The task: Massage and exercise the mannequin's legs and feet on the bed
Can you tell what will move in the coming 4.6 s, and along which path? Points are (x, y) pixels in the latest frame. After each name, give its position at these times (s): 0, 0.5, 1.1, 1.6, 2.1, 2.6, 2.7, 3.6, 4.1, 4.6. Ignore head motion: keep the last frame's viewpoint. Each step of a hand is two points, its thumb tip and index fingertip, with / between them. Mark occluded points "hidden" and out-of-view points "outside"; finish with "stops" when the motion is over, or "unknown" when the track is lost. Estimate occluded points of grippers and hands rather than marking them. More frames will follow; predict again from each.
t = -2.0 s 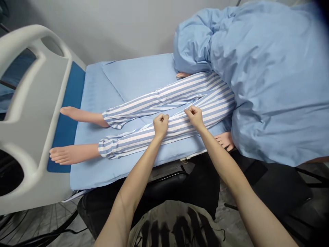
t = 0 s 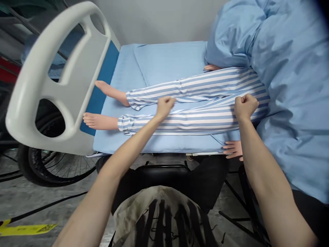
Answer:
left hand: (175, 99)/(172, 107) (130, 105)/(131, 110) (132, 107)/(130, 114) (148, 110)/(145, 115) (181, 108)/(178, 114) (204, 102)/(201, 107) (208, 104)/(205, 109) (211, 110)/(207, 115) (187, 100)/(183, 106) (126, 108)/(124, 114)
right hand: (240, 100)/(242, 104) (235, 97)/(236, 102) (145, 110)/(150, 115) (179, 103)/(185, 109) (194, 99)/(200, 106) (212, 104)/(217, 109) (213, 103)/(218, 109) (231, 100)/(235, 105) (229, 102)/(230, 106) (228, 103)/(232, 106)

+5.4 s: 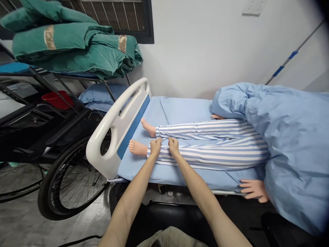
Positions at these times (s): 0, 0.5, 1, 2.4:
left hand: (163, 139)/(160, 144) (171, 140)/(169, 144) (189, 140)/(186, 144) (215, 143)/(211, 146)
right hand: (170, 138)/(171, 144) (185, 133)/(185, 142) (198, 132)/(197, 140) (231, 141)/(230, 145)

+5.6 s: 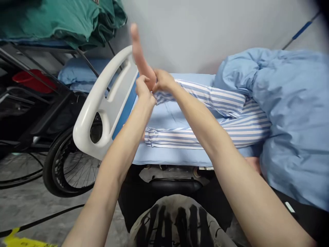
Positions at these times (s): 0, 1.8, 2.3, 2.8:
mannequin's right leg in striped pajamas: (191, 92) (183, 105) (195, 59) (211, 72)
left hand: (147, 81)/(147, 80) (135, 110)/(142, 110) unknown

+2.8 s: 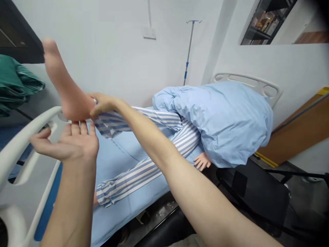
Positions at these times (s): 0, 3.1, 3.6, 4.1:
mannequin's right leg in striped pajamas: (135, 117) (131, 146) (126, 153) (126, 153)
left hand: (52, 128)/(72, 115) (101, 172)/(98, 172) (82, 225)/(80, 221) unknown
right hand: (93, 114)/(84, 105) (105, 172)/(104, 164) (101, 210)/(95, 196) (93, 212)/(94, 194)

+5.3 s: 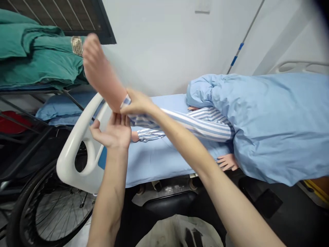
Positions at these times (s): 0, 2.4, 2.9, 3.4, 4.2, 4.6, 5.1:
mannequin's left leg in striped pajamas: (172, 120) (167, 134) (172, 151) (166, 153) (177, 106) (170, 127) (168, 150)
left hand: (97, 120)/(112, 110) (106, 143)/(114, 136) (121, 172)/(130, 164) (117, 171)/(128, 161) (94, 104)/(131, 75) (102, 138)/(115, 121) (129, 165)/(130, 164)
right hand: (121, 111)/(121, 99) (122, 133)/(125, 122) (131, 164)/(133, 158) (130, 164)/(132, 154) (154, 60)/(140, 60) (122, 120)/(123, 108) (131, 164)/(133, 153)

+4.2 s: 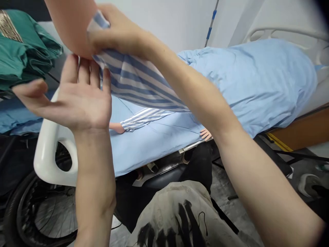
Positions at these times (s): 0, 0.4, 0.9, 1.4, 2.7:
mannequin's left leg in striped pajamas: (147, 86) (146, 109) (155, 134) (156, 136) (158, 134)
left hand: (42, 90)/(76, 50) (72, 129)/(83, 111) (118, 155)/(119, 154) (124, 156)/(122, 152) (125, 160)/(123, 156)
right hand: (100, 31)/(88, 34) (92, 109)/(90, 96) (120, 154)/(120, 144) (122, 154)/(122, 145) (125, 154)/(123, 146)

